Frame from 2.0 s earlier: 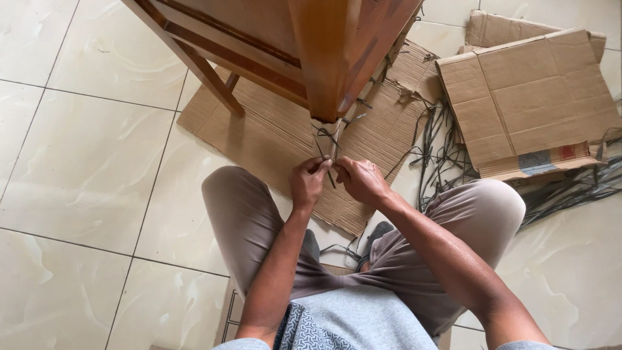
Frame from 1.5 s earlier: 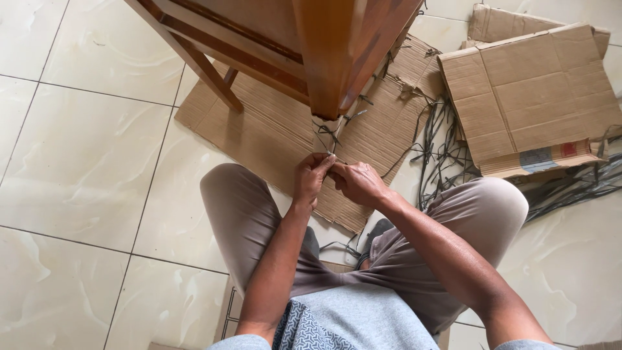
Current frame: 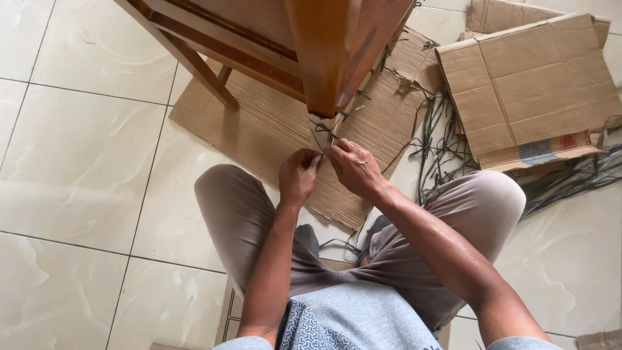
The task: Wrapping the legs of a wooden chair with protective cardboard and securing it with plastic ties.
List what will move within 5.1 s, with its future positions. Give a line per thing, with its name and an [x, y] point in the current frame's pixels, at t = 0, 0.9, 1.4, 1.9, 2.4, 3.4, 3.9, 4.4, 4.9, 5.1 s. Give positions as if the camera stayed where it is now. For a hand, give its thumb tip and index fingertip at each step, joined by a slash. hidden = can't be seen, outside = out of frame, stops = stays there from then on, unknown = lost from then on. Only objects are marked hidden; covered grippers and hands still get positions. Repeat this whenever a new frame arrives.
left hand: [320, 158]/[319, 157] [319, 147]/[320, 151] [323, 157]/[325, 152] [315, 148]/[312, 148] [312, 143]/[309, 144] [304, 142]/[304, 144] [311, 143]/[310, 145] [321, 151]/[320, 151] [311, 144]/[312, 142] [320, 148]/[320, 148]
right hand: [330, 156]/[330, 155] [328, 155]/[328, 147] [327, 158]/[326, 151] [341, 148]/[339, 143] [345, 146]/[343, 140] [345, 152]/[338, 143] [339, 153]/[331, 146] [326, 152]/[324, 149] stops

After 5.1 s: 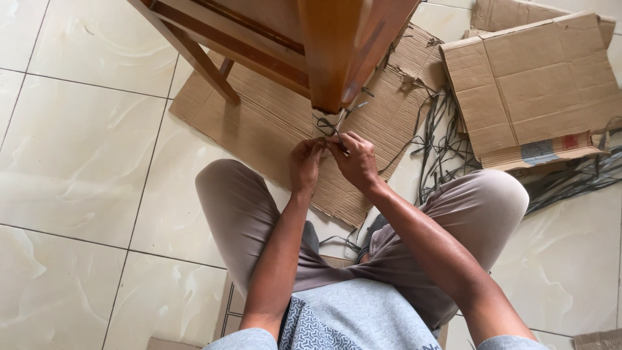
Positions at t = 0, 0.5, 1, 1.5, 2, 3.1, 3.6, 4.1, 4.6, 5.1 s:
dark plastic tie: [328, 137] [326, 137] [327, 137] [328, 136] [328, 136] [329, 130] [331, 128] [333, 121] stops
left hand: [324, 142]/[324, 142] [321, 141]/[323, 142] [322, 145]/[324, 143] [323, 144]/[325, 142] [325, 145]/[325, 138] [320, 132]/[321, 128] [337, 142]/[324, 138] [333, 139]/[324, 140] [346, 159]/[336, 158] [347, 170]/[343, 168]
right hand: [327, 143]/[327, 140] [328, 141]/[332, 138] [330, 141]/[331, 140] [329, 144]/[329, 140] [329, 145]/[330, 141] [335, 149]/[339, 146] [335, 151]/[337, 147] [361, 145]/[361, 141] [381, 171]/[377, 167] [376, 179]/[376, 177]

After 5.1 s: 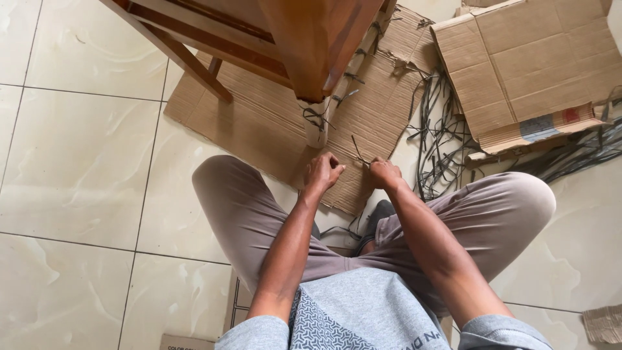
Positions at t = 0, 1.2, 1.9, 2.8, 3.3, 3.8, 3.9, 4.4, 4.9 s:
dark plastic tie: [362, 156] [332, 114] [332, 128] [321, 146] [322, 151] [317, 146] stops
left hand: [341, 168]/[337, 166] [297, 120]/[300, 115] [309, 145]/[306, 146] [323, 145]/[321, 145] [326, 145]/[322, 146] [317, 154]/[318, 147] [318, 158]/[320, 153] [317, 153]/[316, 153] [316, 153]/[315, 154]
right hand: [373, 174]/[373, 172] [333, 123]/[331, 119] [339, 139]/[339, 139] [321, 164]/[319, 161] [326, 157]/[326, 148] [322, 151]/[320, 145] stops

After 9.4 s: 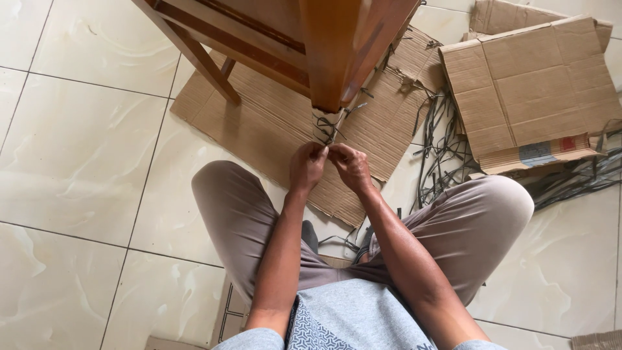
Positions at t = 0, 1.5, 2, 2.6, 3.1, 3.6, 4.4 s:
left hand: [327, 149]/[323, 152] [325, 151]/[326, 147] [327, 147]/[325, 145] [322, 135]/[321, 133] [325, 138]/[326, 136] [317, 139]/[318, 137] [354, 159]/[349, 157]
right hand: [328, 155]/[326, 149] [329, 153]/[327, 147] [327, 156]/[326, 148] [333, 155]/[334, 155] [330, 160]/[332, 157] [347, 160]/[348, 155] [406, 174]/[415, 172]

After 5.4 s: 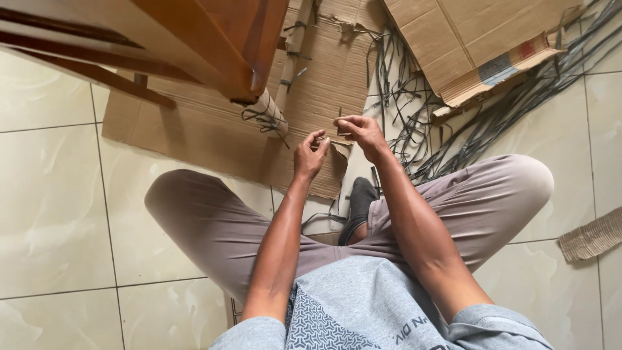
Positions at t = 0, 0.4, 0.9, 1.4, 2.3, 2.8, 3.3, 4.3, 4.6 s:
dark plastic tie: [338, 131] [318, 141] [297, 142] [335, 135] [291, 126] [297, 119] [291, 118] [291, 142] [290, 139]
left hand: [328, 142]/[325, 134] [318, 140]/[316, 138] [275, 135]/[285, 136] [252, 132]/[258, 131] [275, 138]/[266, 128] [261, 128]/[259, 131] [278, 138]/[279, 139] [292, 144]/[291, 141] [293, 155]/[292, 146]
right hand: [340, 123]/[338, 117] [317, 129]/[315, 120] [312, 146]/[314, 151] [348, 118]/[347, 122] [297, 125]/[293, 121] [309, 123]/[307, 125] [305, 137]/[305, 137] [291, 140]/[291, 136] [289, 142]/[290, 139]

